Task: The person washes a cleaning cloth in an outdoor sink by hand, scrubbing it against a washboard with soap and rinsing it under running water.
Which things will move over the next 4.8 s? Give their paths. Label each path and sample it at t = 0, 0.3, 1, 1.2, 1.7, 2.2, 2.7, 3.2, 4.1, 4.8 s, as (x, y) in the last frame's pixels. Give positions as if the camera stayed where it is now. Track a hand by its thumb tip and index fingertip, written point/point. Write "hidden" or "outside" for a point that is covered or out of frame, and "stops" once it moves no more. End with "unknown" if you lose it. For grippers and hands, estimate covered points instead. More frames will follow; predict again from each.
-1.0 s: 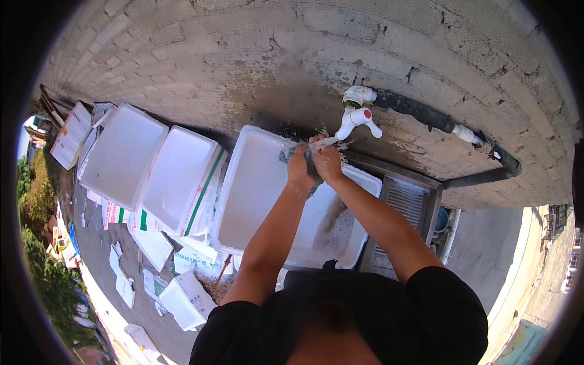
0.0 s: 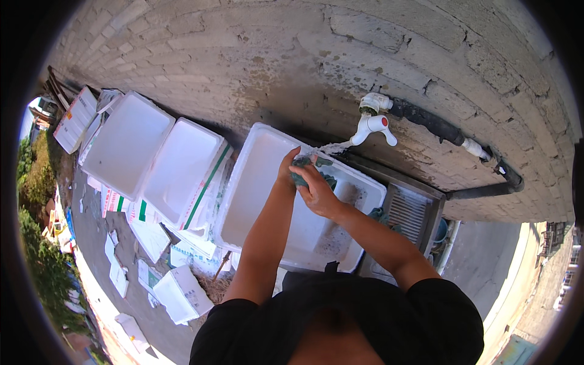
wet green cloth: (308, 172) (319, 178) (330, 162) (314, 159) (331, 166) (331, 146) (338, 167) (337, 166) (329, 162) (330, 151)
left hand: (297, 147)/(308, 153) (299, 139)/(310, 140) (318, 153)/(335, 164) (295, 140)/(308, 132) (326, 138)/(331, 132) (300, 119)/(310, 123) (295, 138)/(309, 135) (328, 157)/(329, 157) (305, 163)/(321, 161) (316, 150)/(315, 146)
right hand: (302, 185)/(293, 168) (309, 169)/(310, 162) (340, 120)/(328, 128) (305, 155)/(311, 157) (334, 127)/(330, 119) (328, 144)/(329, 132) (345, 143)/(335, 144) (332, 159)/(335, 144) (326, 152)/(324, 137) (330, 141)/(318, 141)

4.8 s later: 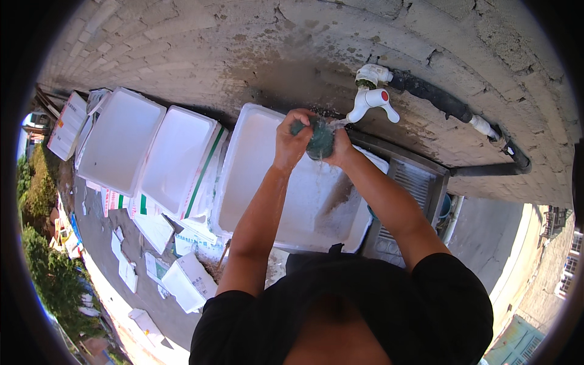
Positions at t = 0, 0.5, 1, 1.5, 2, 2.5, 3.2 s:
wet green cloth: (318, 138) (315, 136) (325, 133) (358, 164) (405, 247) (414, 255) (414, 255)
large white foam box: (299, 182) (299, 182) (299, 182) (299, 182) (299, 182) (305, 189) (300, 201)
left hand: (309, 129)/(308, 125) (297, 116)/(294, 113) (319, 123)/(313, 118) (344, 141)/(343, 123) (276, 148)/(276, 135) (222, 188)/(224, 162) (193, 188)/(198, 138)
right hand: (324, 117)/(311, 119) (327, 118)/(322, 116) (319, 114)/(311, 118) (352, 137)/(344, 143) (400, 229)/(405, 215) (351, 235)/(361, 229) (329, 252)/(331, 244)

